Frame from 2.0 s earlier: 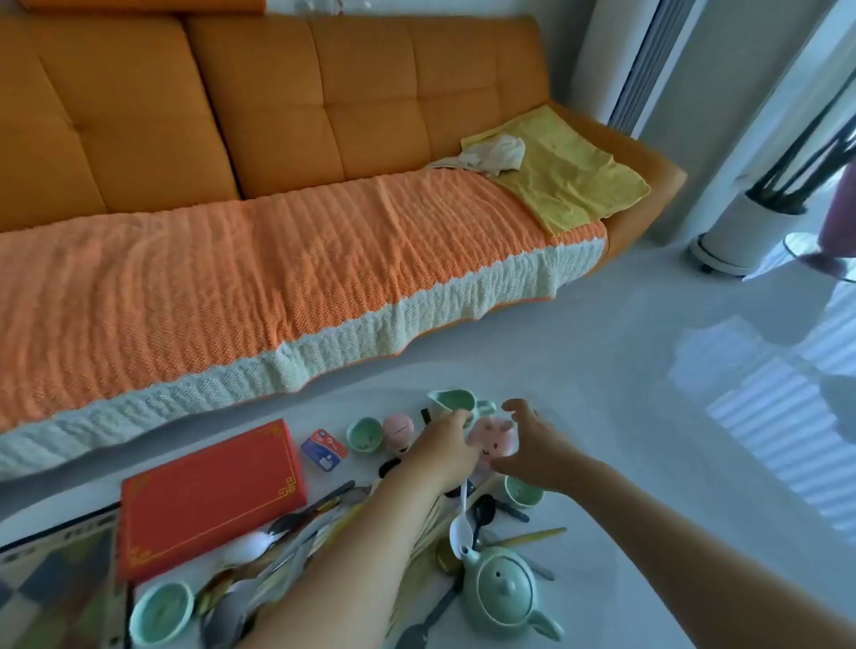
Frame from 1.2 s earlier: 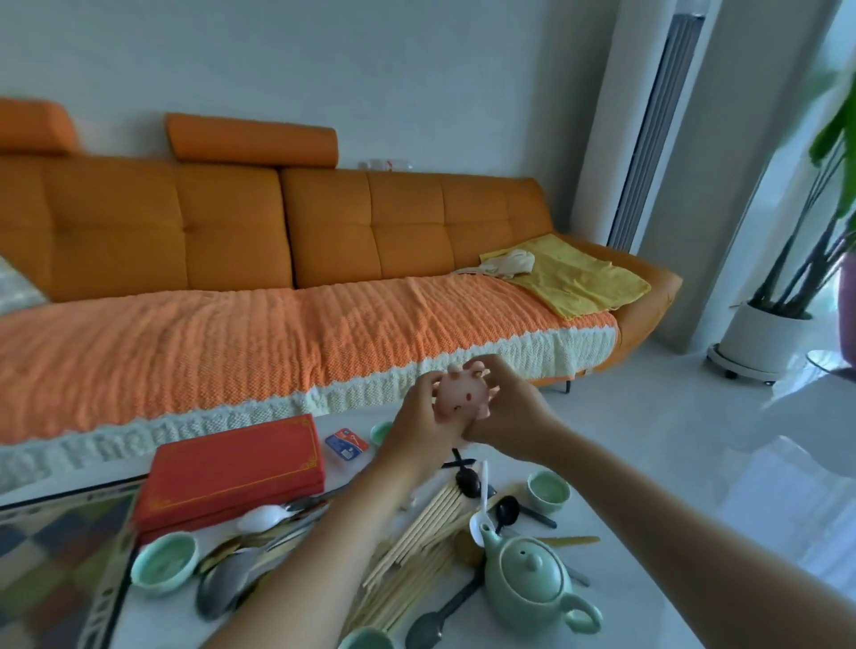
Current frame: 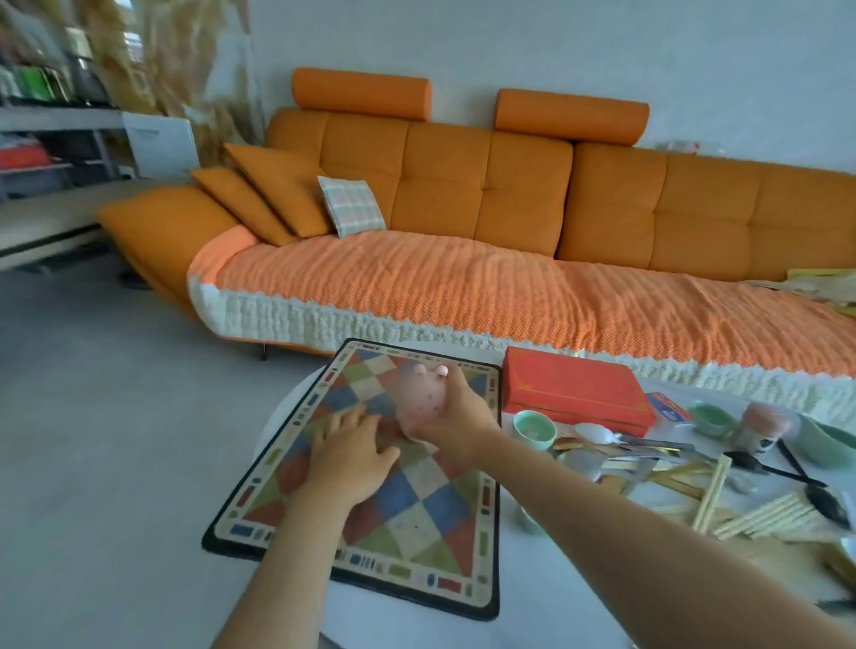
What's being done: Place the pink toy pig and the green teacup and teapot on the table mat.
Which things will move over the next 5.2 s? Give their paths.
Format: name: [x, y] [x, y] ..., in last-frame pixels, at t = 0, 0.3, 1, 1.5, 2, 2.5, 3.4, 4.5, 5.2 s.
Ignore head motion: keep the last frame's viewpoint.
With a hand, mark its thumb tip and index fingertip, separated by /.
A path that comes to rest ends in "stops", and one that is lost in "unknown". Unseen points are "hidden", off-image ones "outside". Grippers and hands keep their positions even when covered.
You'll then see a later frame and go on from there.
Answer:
pink toy pig: [420, 397] [416, 384] [366, 345] stops
green teacup: [531, 519] [531, 519] [531, 519] [531, 519] [537, 507] [376, 423] [346, 394] stops
green teacup: [534, 430] [534, 430] [534, 430] [534, 430] [531, 429] [455, 431] [393, 402] [404, 408] [404, 408]
left hand: [398, 440]/[380, 406] [394, 442]/[382, 406] [389, 435]/[377, 397] [510, 443]/[517, 414] [554, 532]/[555, 473] [389, 439]/[379, 418] [361, 406]/[339, 367] [778, 641]/[750, 549] outside/[840, 549]
right hand: [399, 417]/[431, 381] [389, 401]/[420, 374] [368, 376]/[400, 323] [535, 415]/[525, 390] [527, 443]/[526, 397] [449, 446]/[451, 396] [377, 415]/[398, 370] [768, 641]/[738, 534] outside

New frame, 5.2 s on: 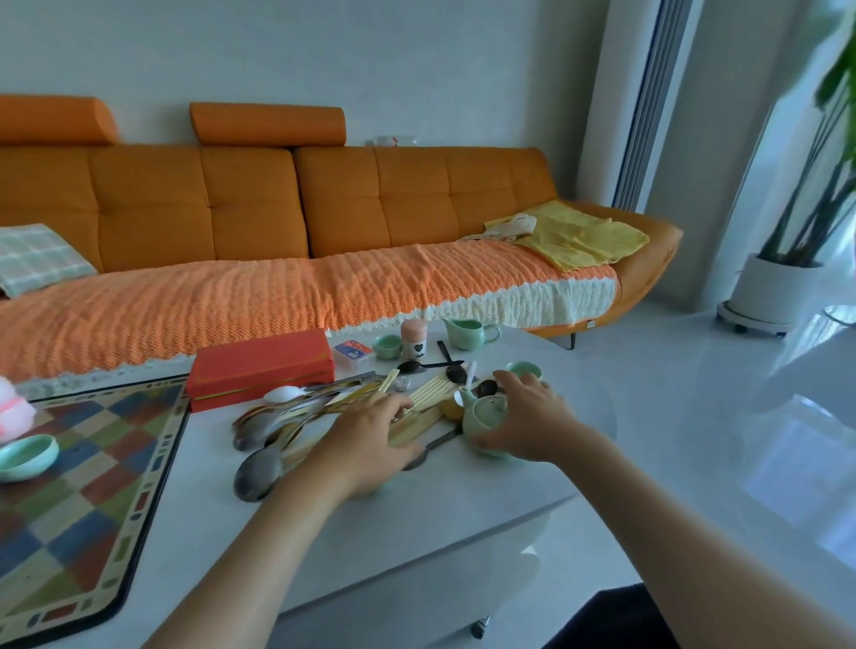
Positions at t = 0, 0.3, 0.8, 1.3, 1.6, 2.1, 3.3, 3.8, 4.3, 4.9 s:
green teapot: [487, 420] [477, 420] [358, 384] [162, 414] [101, 419] [94, 418] [79, 411] stops
green teacup: [364, 465] [367, 465] [372, 465] [372, 465] [372, 465] [372, 465] [372, 465] [372, 465] [377, 459] [434, 404]
green teacup: [524, 371] [524, 371] [524, 371] [524, 371] [524, 371] [524, 371] [524, 371] [524, 371] [524, 371] [481, 365]
left hand: [428, 438]/[415, 397] [444, 418]/[431, 378] [366, 395]/[353, 372] [155, 398]/[153, 395] [27, 447]/[27, 420] [40, 451]/[35, 419] [79, 417]/[66, 394] [286, 426]/[288, 410] [391, 474]/[389, 432] [449, 412]/[436, 384]
right hand: [470, 435]/[495, 377] [465, 444]/[481, 386] [343, 418]/[359, 355] [139, 454]/[165, 390] [74, 452]/[113, 392] [78, 448]/[101, 383] [93, 410]/[107, 370] [317, 412]/[290, 410] [403, 433]/[375, 420] [506, 385]/[503, 355]

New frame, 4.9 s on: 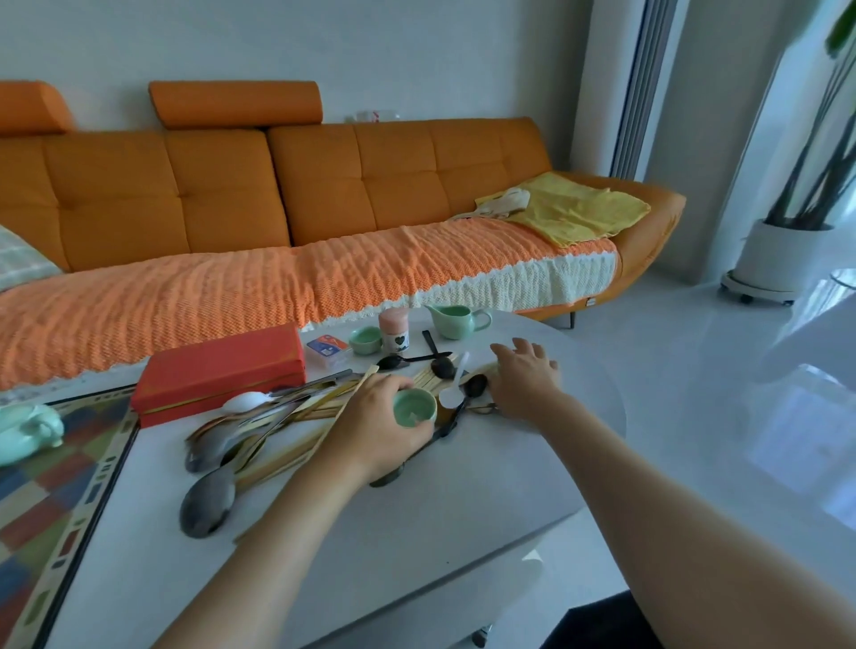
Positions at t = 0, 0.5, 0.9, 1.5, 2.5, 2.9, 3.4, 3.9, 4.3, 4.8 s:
green teacup: [413, 408] [362, 403] [170, 458] outside outside outside outside stops
green teacup: [464, 362] [419, 356] [222, 426] outside outside stops
green teacup: [365, 340] [365, 340] [365, 340] [365, 340] [365, 340] [365, 340] [365, 340] [365, 340] [369, 335] [303, 332]
left hand: [431, 417]/[416, 385] [380, 416]/[366, 371] [181, 468]/[169, 410] outside outside outside [214, 392]/[218, 367] [367, 333]/[358, 305] [375, 346]/[363, 324] [323, 348]/[300, 308]
right hand: [498, 379]/[495, 345] [411, 366]/[404, 330] [202, 450]/[191, 407] outside outside outside [271, 379]/[269, 360] [392, 317]/[393, 294] [389, 327]/[398, 292] [317, 335]/[305, 300]

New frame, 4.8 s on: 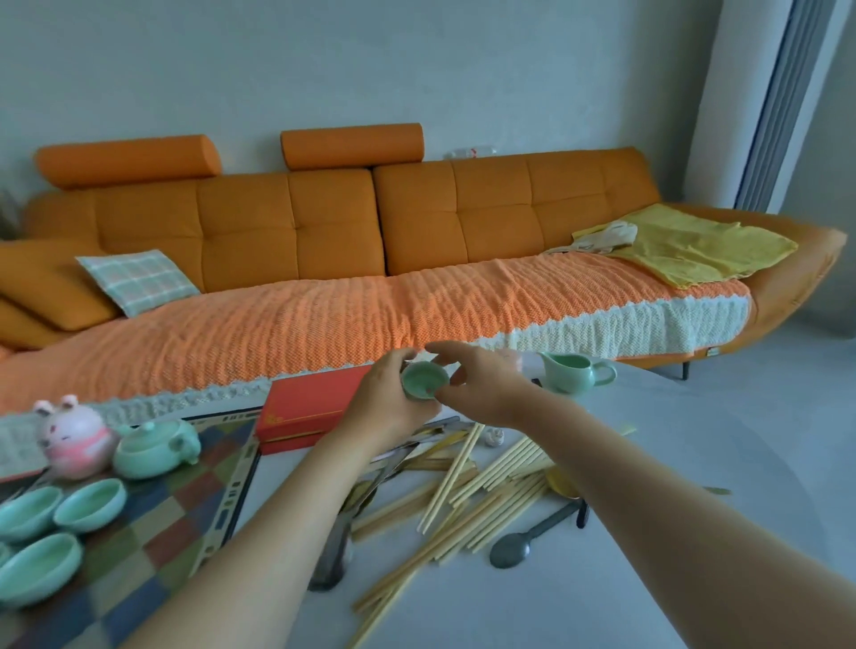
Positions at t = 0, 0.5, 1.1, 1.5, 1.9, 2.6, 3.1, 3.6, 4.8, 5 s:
green teacup: [423, 380] [247, 529] outside outside outside outside stops
pink-lidded toothpick holder: [510, 360] [510, 360] [510, 360] [510, 360] [510, 360] [510, 360] [506, 367] [486, 365] [212, 487] [116, 521]
small round game piece: [492, 436] [492, 436] [492, 436] [492, 436] [492, 436] [492, 436] [492, 436] [492, 436] [288, 505] [186, 555]
left hand: [441, 398]/[417, 352] [253, 573]/[258, 511] outside/[1, 645] outside outside [381, 433]/[388, 410] [500, 369]/[492, 332] [507, 365]/[498, 345] [229, 495]/[221, 465] [129, 532]/[122, 504]
right hand: [436, 385]/[425, 345] [236, 567]/[242, 506] outside outside outside [432, 419]/[426, 397] [507, 383]/[530, 338] [494, 382]/[495, 353] [294, 502]/[275, 490] [198, 557]/[177, 552]

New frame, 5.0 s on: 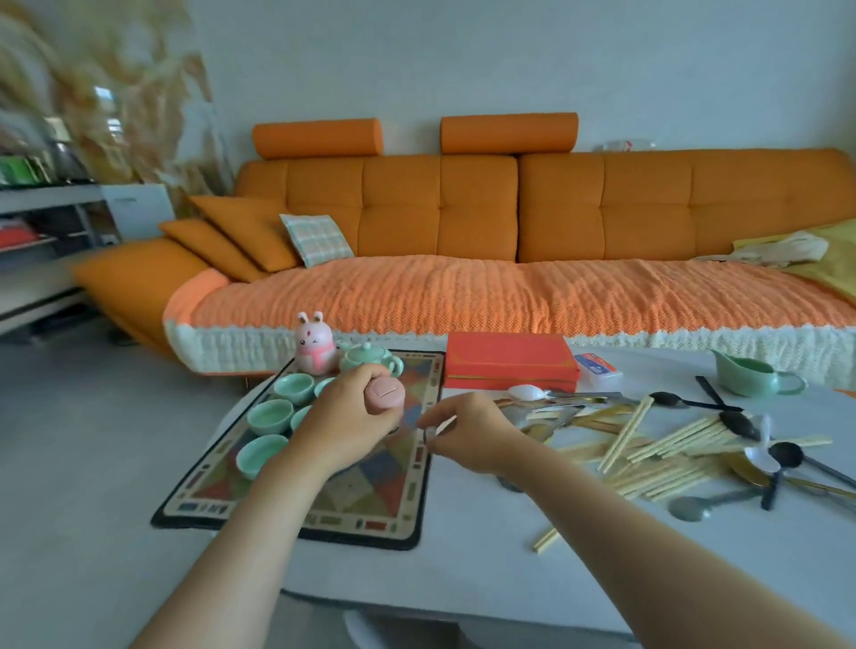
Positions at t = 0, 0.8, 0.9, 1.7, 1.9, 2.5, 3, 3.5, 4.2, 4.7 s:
pink-lidded toothpick holder: [384, 397] [364, 410] [368, 409] [383, 389] stops
small round game piece: [431, 432] [376, 475] [378, 475] [327, 469] stops
small green pitcher: [748, 375] [748, 375] [748, 375] [748, 375] [748, 375] [748, 375] [748, 375] [737, 371] [573, 355] [409, 425]
left hand: [400, 405]/[395, 385] [360, 438]/[363, 437] [376, 465]/[376, 457] [330, 454]/[334, 450] [331, 447]/[336, 444] [502, 403]/[499, 399] [717, 366]/[709, 353] [738, 358]/[713, 338] [568, 351]/[554, 331] [405, 423]/[389, 401]
right hand: [432, 438]/[418, 431] [380, 427]/[380, 401] [374, 434]/[373, 397] [369, 414]/[388, 393] [367, 408]/[388, 385] [524, 395]/[514, 381] [735, 375]/[734, 345] [733, 382]/[763, 348] [571, 387]/[578, 333] [401, 456]/[404, 392]

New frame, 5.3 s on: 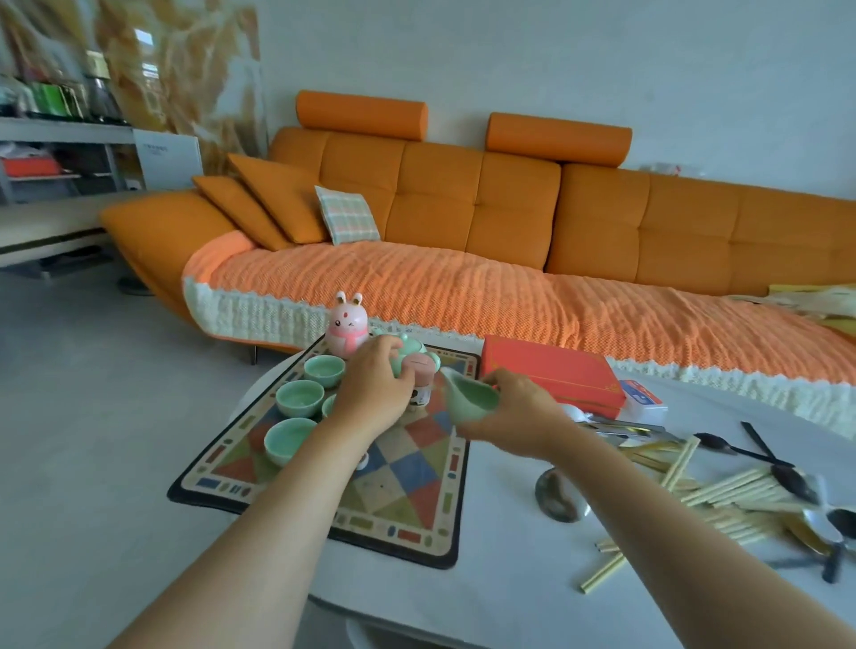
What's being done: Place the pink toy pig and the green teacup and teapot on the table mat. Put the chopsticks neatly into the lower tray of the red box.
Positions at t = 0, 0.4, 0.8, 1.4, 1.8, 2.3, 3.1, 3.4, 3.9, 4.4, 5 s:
pink-lidded toothpick holder: [419, 377] [423, 382] [401, 395] [396, 402] stops
small green pitcher: [472, 399] [466, 383] [441, 388] stops
small blue and red box: [641, 399] [641, 399] [641, 399] [641, 399] [641, 399] [635, 392] [563, 389] [474, 424] [404, 462] [397, 465] [385, 463]
left hand: [408, 366]/[402, 342] [441, 379]/[431, 364] [409, 390]/[414, 371] [435, 373]/[424, 342] [577, 416]/[580, 395] [629, 397]/[618, 379] [539, 380]/[549, 371] [456, 410]/[460, 390] [348, 470]/[373, 460] [400, 471]/[404, 458] [548, 386]/[545, 363]
right hand: [456, 424]/[477, 385] [447, 402]/[486, 391] [426, 411]/[464, 384] [452, 406]/[467, 363] [632, 420]/[613, 396] [639, 402]/[642, 390] [579, 405]/[577, 390] [478, 455]/[482, 423] [390, 499]/[421, 458] [405, 502]/[398, 461] [591, 405]/[578, 385]

